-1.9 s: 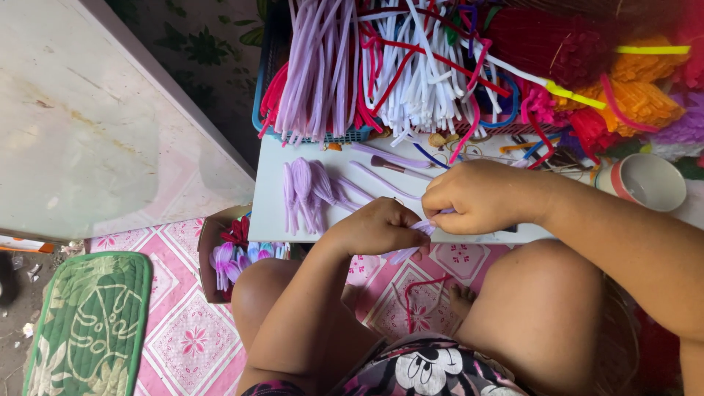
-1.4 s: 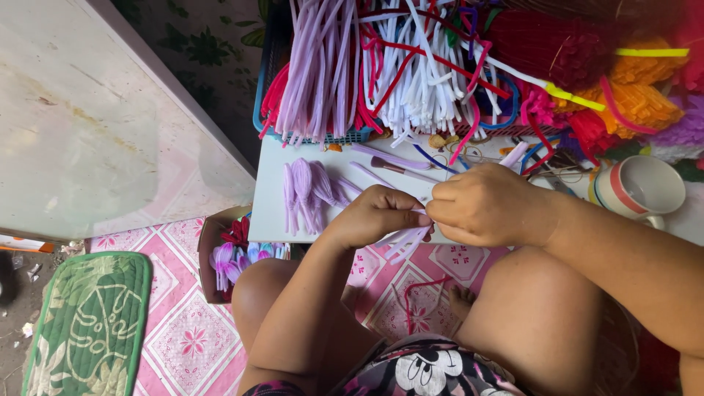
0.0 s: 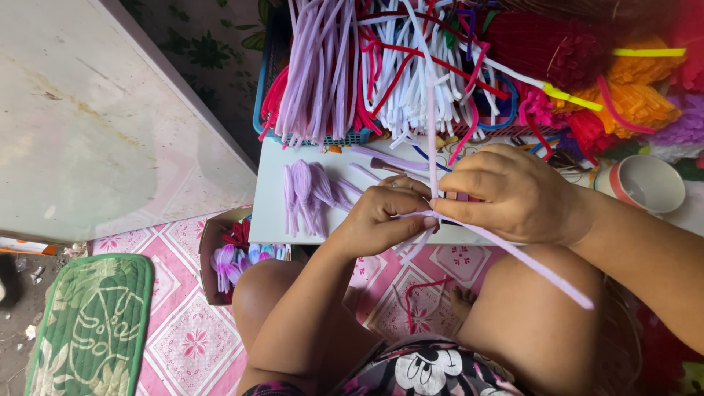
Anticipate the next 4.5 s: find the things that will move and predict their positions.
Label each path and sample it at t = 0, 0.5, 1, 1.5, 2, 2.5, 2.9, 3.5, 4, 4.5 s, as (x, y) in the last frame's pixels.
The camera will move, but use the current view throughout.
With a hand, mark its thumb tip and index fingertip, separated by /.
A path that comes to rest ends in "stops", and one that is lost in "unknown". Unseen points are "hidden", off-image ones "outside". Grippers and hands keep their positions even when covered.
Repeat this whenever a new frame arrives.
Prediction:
lilac pipe-cleaner petal: (431, 217) (436, 206) (422, 187) (418, 183) (427, 189) (428, 193) (437, 194) (430, 198) (426, 204) (433, 216)
left hand: (438, 218)/(437, 223) (438, 216)/(430, 208) (416, 189)/(407, 200) (404, 189)/(409, 172) (416, 204)/(413, 200) (421, 210)/(413, 214) (425, 202)/(420, 212) (413, 197)/(410, 179) (414, 221)/(415, 227) (429, 225)/(423, 230)
right hand: (451, 211)/(440, 207) (445, 202)/(458, 200) (433, 191)/(428, 191) (435, 178)/(435, 180) (440, 182)/(448, 193) (440, 185)/(447, 194) (427, 218)/(423, 222) (409, 223)/(410, 241) (433, 213)/(444, 216) (444, 218)/(449, 212)

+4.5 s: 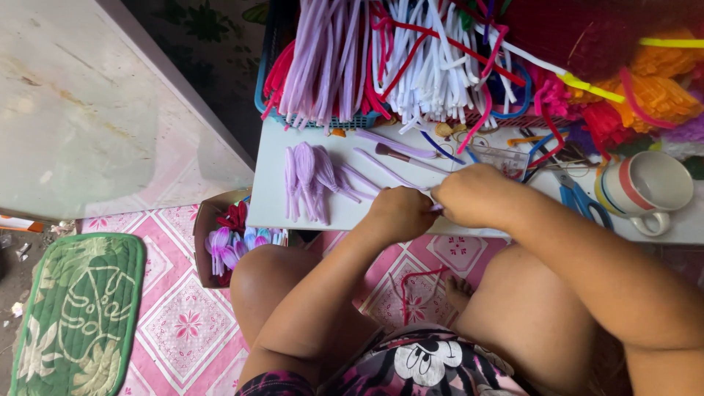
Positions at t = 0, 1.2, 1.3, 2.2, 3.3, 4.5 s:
lilac pipe-cleaner petal: (436, 206) (415, 227) (413, 228) (426, 219) (443, 167) (428, 241)
left hand: (432, 214)/(424, 219) (434, 209)/(437, 213) (433, 211)/(438, 215) (446, 197)/(445, 217) (435, 179)/(428, 192) (446, 221)/(449, 222)
right hand: (447, 207)/(452, 202) (446, 201)/(449, 207) (444, 202)/(450, 212) (444, 187)/(453, 195) (447, 169)/(444, 168) (458, 211)/(468, 210)

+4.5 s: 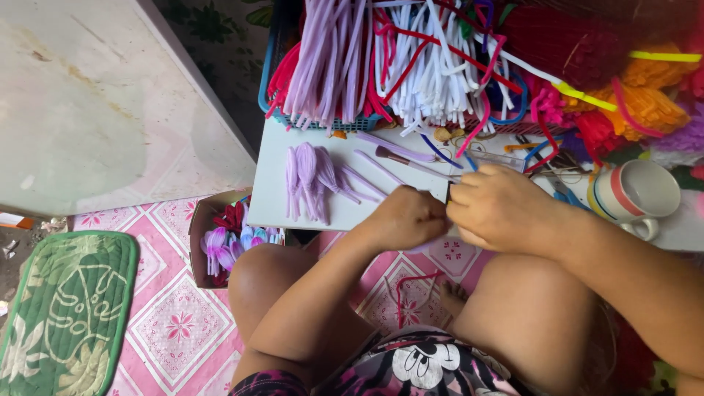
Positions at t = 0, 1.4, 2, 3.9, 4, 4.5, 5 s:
lilac pipe-cleaner petal: (427, 242) (429, 193) (429, 206) hidden (272, 167) stops
long lilac pipe cleaner: hidden hidden hidden (347, 104) (338, 131) (406, 150) (398, 113)
left hand: (444, 223)/(446, 224) (439, 194)/(437, 194) (438, 204)/(434, 203) (347, 70)/(353, 66) (359, 96)/(370, 76) (348, 165)/(353, 160) (275, 142)/(278, 139)
right hand: (456, 214)/(465, 213) (451, 159)/(437, 152) (445, 180)/(433, 174) (545, 233)/(542, 228) (507, 180)/(493, 173) (473, 143)/(457, 130) (504, 97)/(507, 97)

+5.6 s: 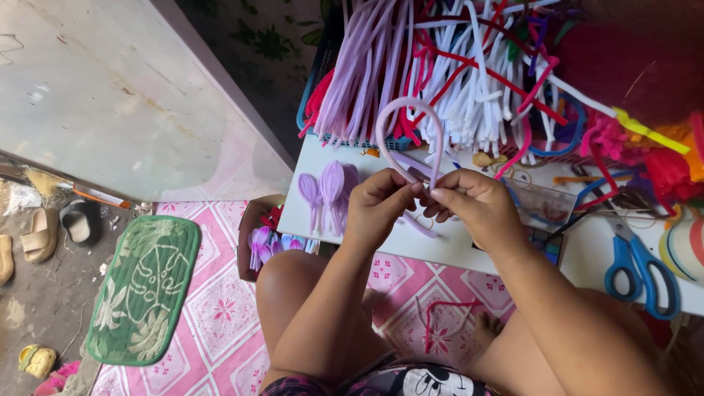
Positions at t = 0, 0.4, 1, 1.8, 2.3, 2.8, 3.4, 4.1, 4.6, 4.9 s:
long lilac pipe cleaner: (409, 105) (380, 129) (362, 198) (354, 183) (370, 189) (398, 201) (404, 200) (423, 223) (423, 223) (434, 201)
short lilac pipe-cleaner piece: (409, 195) (409, 195) (409, 195) (409, 195) (411, 196) (404, 206) (406, 204) (420, 224) (421, 225) (435, 207)
left hand: (421, 186)/(415, 192) (423, 194)/(417, 190) (347, 192)/(352, 181) (344, 168)/(349, 164) (359, 173)/(361, 171) (389, 186)/(388, 188) (399, 188)/(397, 189) (414, 217)/(407, 216) (416, 212)/(414, 214) (426, 191)/(426, 194)
right hand: (434, 192)/(433, 194) (428, 202)/(425, 205) (426, 222)/(429, 243) (408, 223)/(411, 210) (432, 193)/(431, 191) (418, 206)/(415, 211) (414, 210)/(407, 215) (430, 230)/(432, 241) (433, 221)/(432, 227) (438, 199)/(441, 206)

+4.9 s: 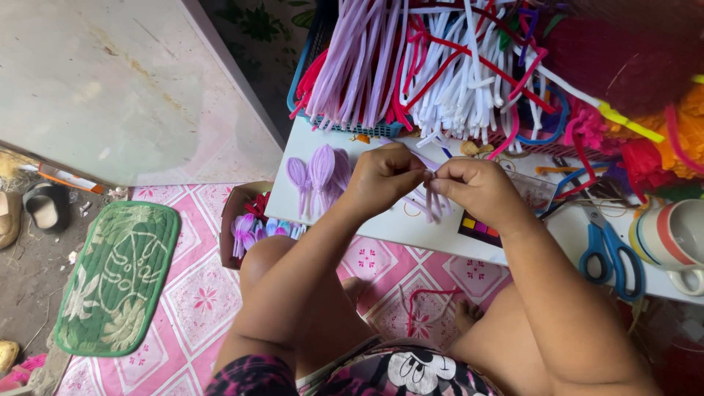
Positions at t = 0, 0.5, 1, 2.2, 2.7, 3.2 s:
long lilac pipe cleaner: (429, 185) (426, 172) (424, 173) (392, 178) (391, 166) (411, 172)
short lilac pipe-cleaner piece: (432, 189) (424, 170) (421, 172) (368, 169) (370, 161) (393, 171)
long lilac pipe cleaner: hidden hidden hidden hidden (595, 97) (467, 276)
left hand: (422, 174)/(422, 177) (431, 155)/(427, 161) (423, 150)/(421, 156) (408, 178)/(390, 200) (402, 162)/(407, 178) (426, 167)/(424, 181)
right hand: (432, 184)/(435, 191) (421, 175)/(426, 191) (418, 196)/(415, 212) (380, 102)/(384, 112) (590, 75)/(594, 43) (429, 187)/(425, 180)

